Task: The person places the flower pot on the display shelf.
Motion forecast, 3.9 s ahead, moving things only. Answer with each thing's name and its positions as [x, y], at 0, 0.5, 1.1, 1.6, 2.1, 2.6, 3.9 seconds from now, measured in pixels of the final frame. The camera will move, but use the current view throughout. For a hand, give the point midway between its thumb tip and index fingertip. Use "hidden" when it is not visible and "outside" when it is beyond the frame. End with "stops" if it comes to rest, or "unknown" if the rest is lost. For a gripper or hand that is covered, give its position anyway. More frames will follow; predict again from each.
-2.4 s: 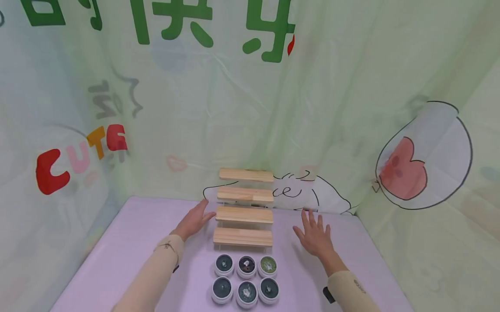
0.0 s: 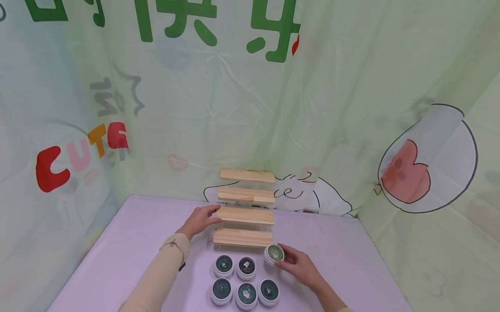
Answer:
white pot with light green plant: [274, 255] [269, 222] [254, 184] [247, 174] [246, 173] [244, 171] [242, 170]
right hand: [287, 252] [282, 222] [266, 183] [259, 173] [257, 172] [256, 171] [261, 170]

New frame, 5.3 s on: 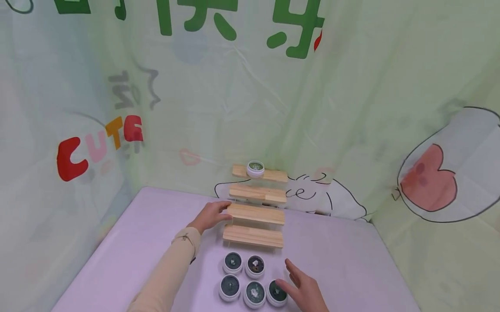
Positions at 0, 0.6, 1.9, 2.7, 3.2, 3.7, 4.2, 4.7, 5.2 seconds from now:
white pot with dark green plant: [277, 293] [278, 293] [285, 224] [279, 175] stops
right hand: [291, 268] [291, 294] [298, 222] [291, 174] [290, 176] [291, 177] [296, 190] [282, 236] [266, 283]

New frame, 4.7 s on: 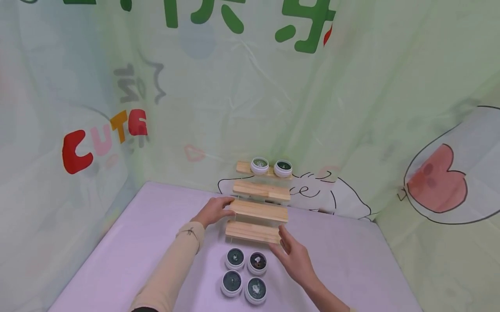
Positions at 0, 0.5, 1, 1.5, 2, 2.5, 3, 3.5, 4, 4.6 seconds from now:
white pot with pale blue-green plant: [255, 290] [255, 290] [255, 291] [256, 290] [255, 282] [259, 236] [258, 194] [254, 185] stops
right hand: [286, 234] [269, 281] [270, 291] [268, 289] [267, 281] [273, 234] [271, 193] [265, 184] [265, 184] [279, 192]

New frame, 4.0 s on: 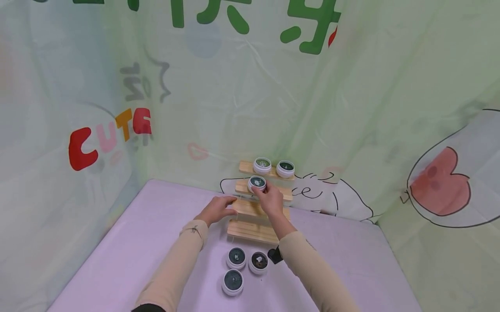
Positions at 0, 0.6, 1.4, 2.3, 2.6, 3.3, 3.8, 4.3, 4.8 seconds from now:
white pot with dark reddish plant: [259, 262] [259, 262] [259, 262] [259, 262] [258, 263] [257, 262] [263, 256] [278, 223] [288, 194]
right hand: [267, 184] [281, 193] [286, 235] [279, 261] [275, 262] [270, 261] [276, 255] [292, 223] [302, 194]

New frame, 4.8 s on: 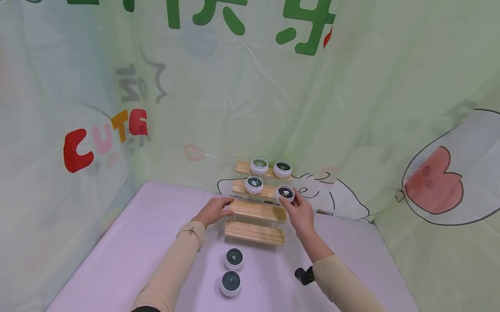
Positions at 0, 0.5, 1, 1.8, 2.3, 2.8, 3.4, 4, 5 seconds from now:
white pot with dark green plant: [230, 283] [230, 283] [230, 283] [230, 283] [230, 283] [230, 283] [230, 283] [231, 283] [241, 273]
right hand: [299, 194] [293, 189] [293, 188] [290, 209] [270, 240] [252, 267] [251, 268] [245, 280] [254, 271]

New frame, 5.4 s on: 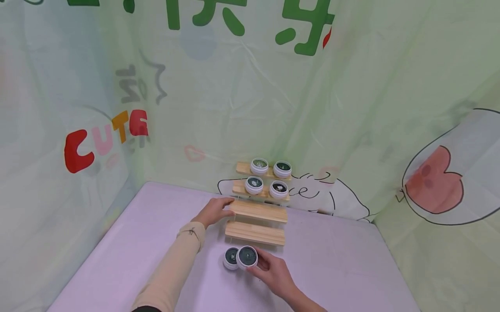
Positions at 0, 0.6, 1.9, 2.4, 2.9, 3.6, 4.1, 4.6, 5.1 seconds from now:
white pot with dark green plant: [247, 257] [255, 223] [249, 205] stops
right hand: [260, 255] [268, 222] [260, 206] [264, 206] [271, 220] [263, 249] [254, 259] [246, 258] [245, 257]

